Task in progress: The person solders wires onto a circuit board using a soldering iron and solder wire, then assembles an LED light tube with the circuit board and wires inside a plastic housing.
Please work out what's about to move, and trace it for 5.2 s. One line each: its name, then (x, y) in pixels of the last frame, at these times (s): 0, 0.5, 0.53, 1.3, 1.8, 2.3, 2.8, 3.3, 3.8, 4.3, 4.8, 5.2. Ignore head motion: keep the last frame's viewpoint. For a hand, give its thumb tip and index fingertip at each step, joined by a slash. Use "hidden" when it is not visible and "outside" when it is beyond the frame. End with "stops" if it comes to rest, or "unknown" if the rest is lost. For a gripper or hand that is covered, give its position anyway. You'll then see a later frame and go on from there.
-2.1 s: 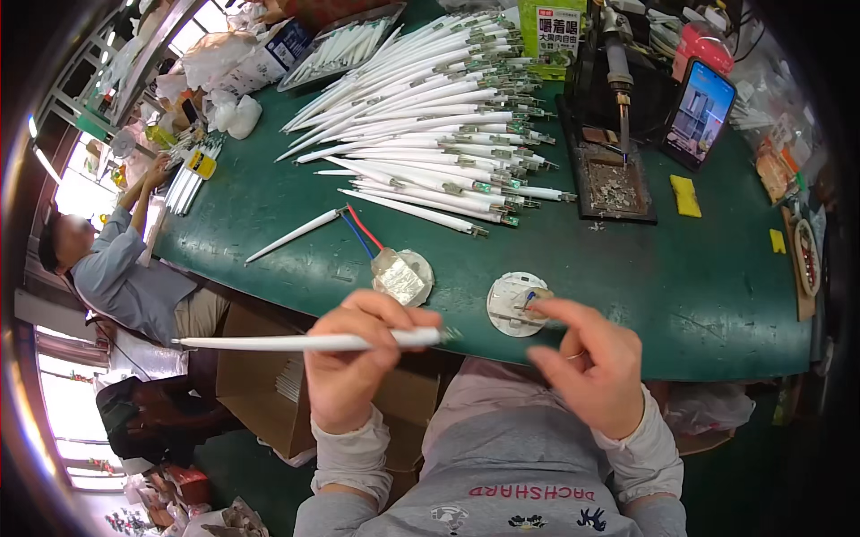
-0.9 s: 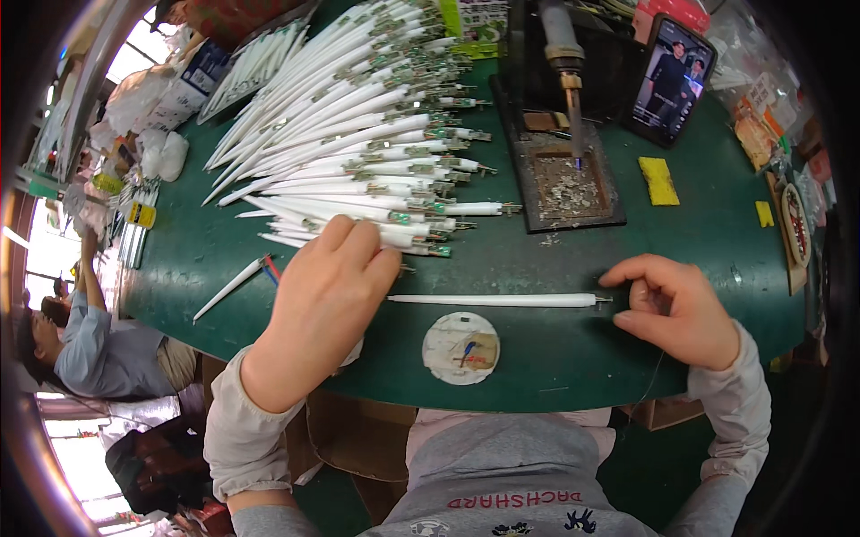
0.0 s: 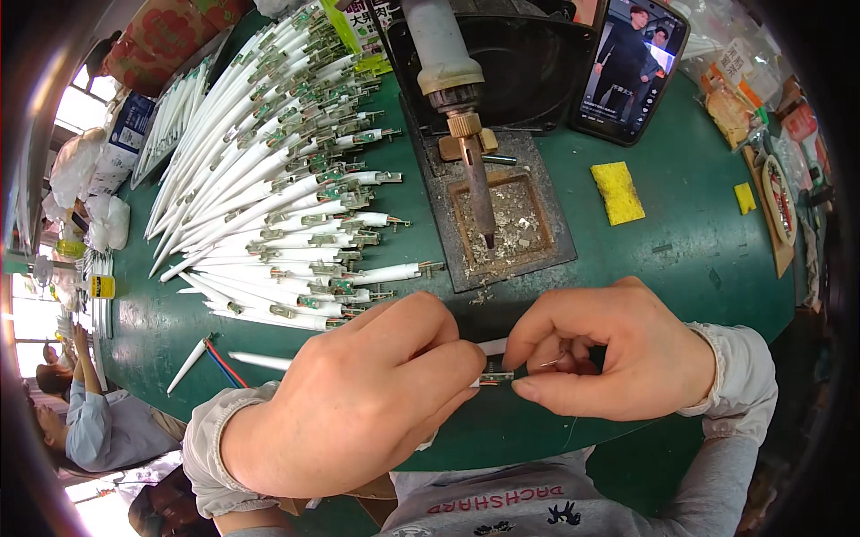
white tapered LED tube with circuit board: (477, 381) (418, 377) (420, 377) (424, 373) (438, 370) (468, 349) (418, 326) (418, 308) (446, 294) (445, 289) (441, 294) (447, 302)
thin solder wire: (571, 424) (564, 419) (565, 418) (565, 418) (573, 406) (598, 371) (597, 355) (585, 348) (549, 361) stops
left hand: (451, 393)/(463, 366) (474, 389)/(476, 357) (474, 388)/(477, 357) (474, 388)/(481, 362) (476, 377)/(484, 356) (467, 356)/(474, 334) (451, 324)/(456, 307) (455, 300)/(456, 285) (455, 293)/(455, 273) (466, 286)/(462, 267) (459, 292)/(459, 272) (459, 302)/(459, 282)
right hand: (531, 394)/(528, 365) (525, 380)/(525, 354) (526, 380)/(526, 354) (524, 382)/(530, 357) (526, 374)/(527, 355) (551, 310)/(540, 310) (547, 301)/(554, 287) (545, 267)/(557, 253) (524, 272)/(542, 257) (521, 262)/(543, 251) (533, 263)/(554, 243) (514, 305)/(516, 249)

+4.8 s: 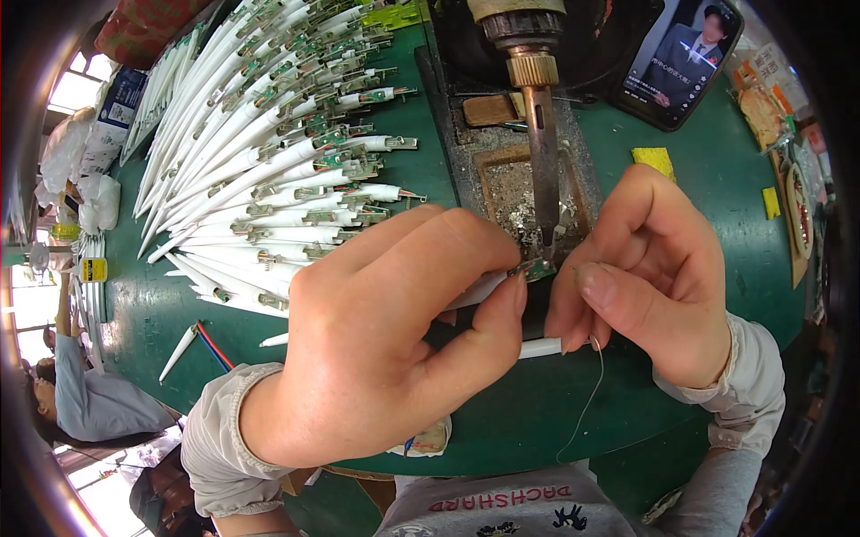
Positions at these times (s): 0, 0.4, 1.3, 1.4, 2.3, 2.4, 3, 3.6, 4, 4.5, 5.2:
white tapered LED tube with circuit board: (468, 294) (473, 303) (431, 292) (433, 291) (453, 300) (505, 310) (529, 352) (439, 357) (411, 379) outside (222, 431)
thin solder wire: (599, 376) (594, 376) (586, 369) (588, 369) (591, 369) (592, 376) (596, 403) (596, 402) (597, 406) (590, 516) (558, 479)
left hand: (489, 292)/(491, 267) (487, 302)/(489, 279) (490, 288)/(485, 256) (492, 283)/(482, 252) (482, 304)/(477, 268) (481, 312)/(492, 281) (498, 359)/(524, 330) (495, 372)/(505, 343) (478, 377)/(495, 320) outside (371, 436)/(361, 429)
right hand: (587, 264)/(606, 239) (551, 309)/(556, 241) (566, 256)/(580, 244) (564, 253)/(583, 241) (581, 267)/(597, 243) (576, 303)/(587, 265) (568, 356)/(567, 318) (563, 351)/(566, 333) (560, 352)/(556, 332) (533, 479)/(501, 456) (530, 448)/(514, 406)

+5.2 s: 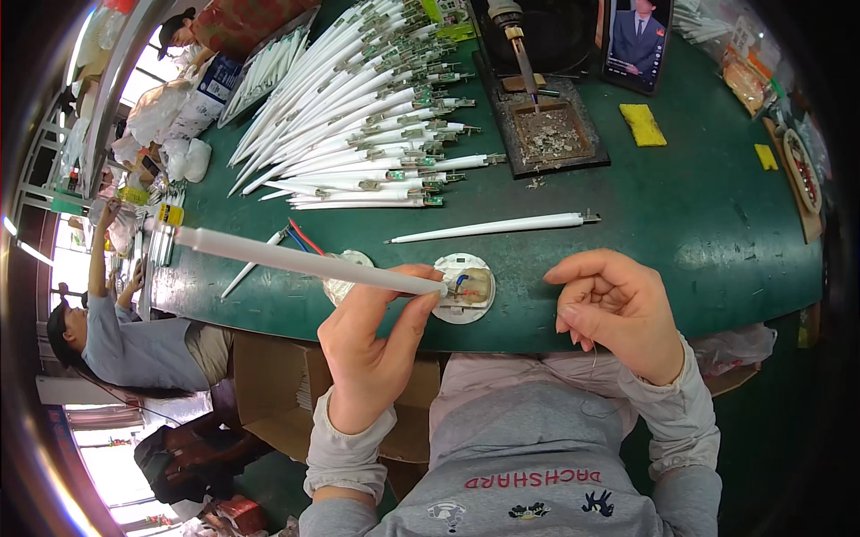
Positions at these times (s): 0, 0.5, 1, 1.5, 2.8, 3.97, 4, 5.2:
white tapered LED tube with circuit board: (302, 262) (347, 253) (389, 256) (329, 232) (322, 240) (366, 259) (372, 261) (353, 228)
right hand: (564, 313)/(549, 273) (567, 313)/(551, 275) (566, 312)/(551, 277) (568, 311)/(553, 279) (481, 310)/(485, 262) stops

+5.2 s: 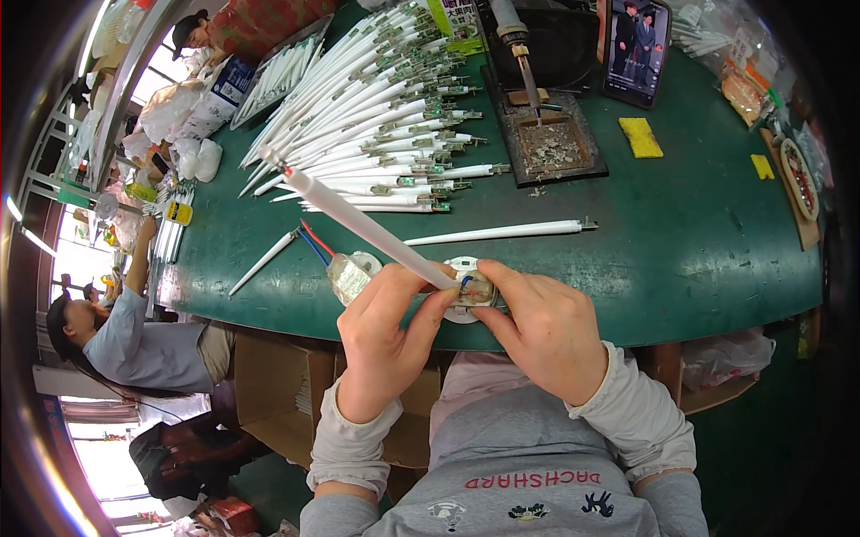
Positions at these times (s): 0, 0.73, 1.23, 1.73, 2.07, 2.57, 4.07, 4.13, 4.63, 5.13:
white tapered LED tube with circuit board: (365, 228) (435, 235) (441, 227) (431, 230) (381, 228) (414, 229) (433, 235) (433, 235) (454, 229) hidden

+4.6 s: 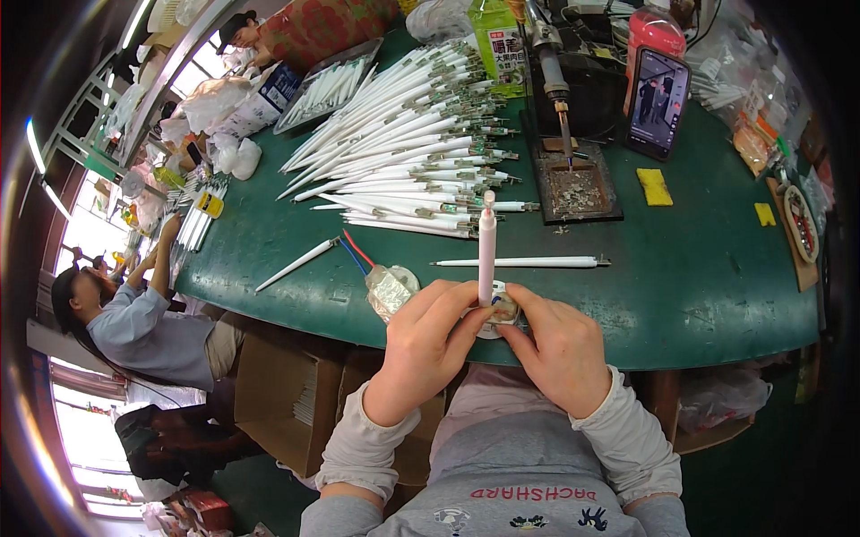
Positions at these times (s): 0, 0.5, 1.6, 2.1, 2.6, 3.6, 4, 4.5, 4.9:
white tapered LED tube with circuit board: (486, 255) hidden (413, 273) (401, 244) (392, 240) (446, 235) (412, 247) (451, 237) (463, 227)

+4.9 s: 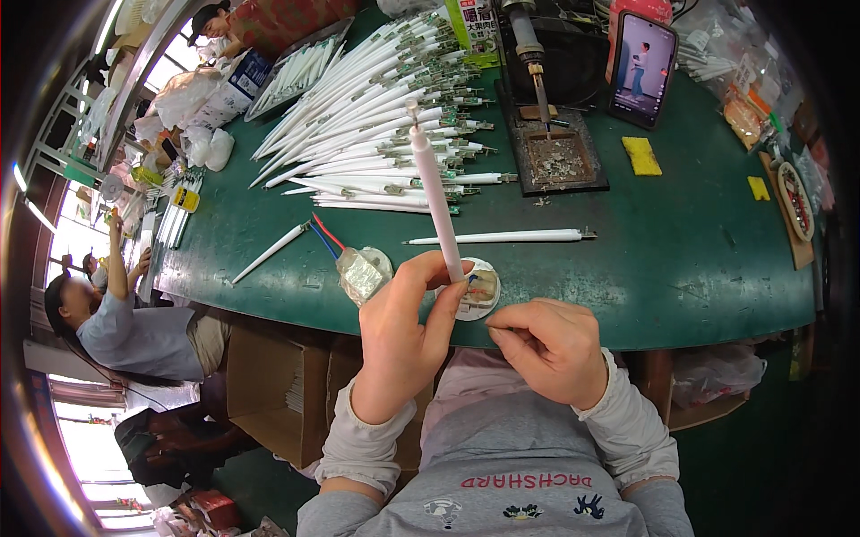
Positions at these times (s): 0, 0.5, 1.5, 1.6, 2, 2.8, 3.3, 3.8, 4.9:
white tapered LED tube with circuit board: (437, 201) (449, 204) (440, 258) (449, 221) (480, 248) (498, 212) stops
white tapered LED tube with circuit board: (384, 207) (384, 207) (384, 207) (384, 207) (394, 210) (487, 209) (491, 242) (501, 245) (500, 243)
thin solder wire: hidden hidden hidden hidden (624, 337) hidden hidden (607, 254) (609, 260)
left hand: (462, 284)/(452, 259) (463, 282)/(454, 257) (524, 313)/(520, 294) (507, 340)/(501, 331) (371, 202)/(382, 188) (472, 199)/(500, 169) (532, 234)/(536, 224) stops

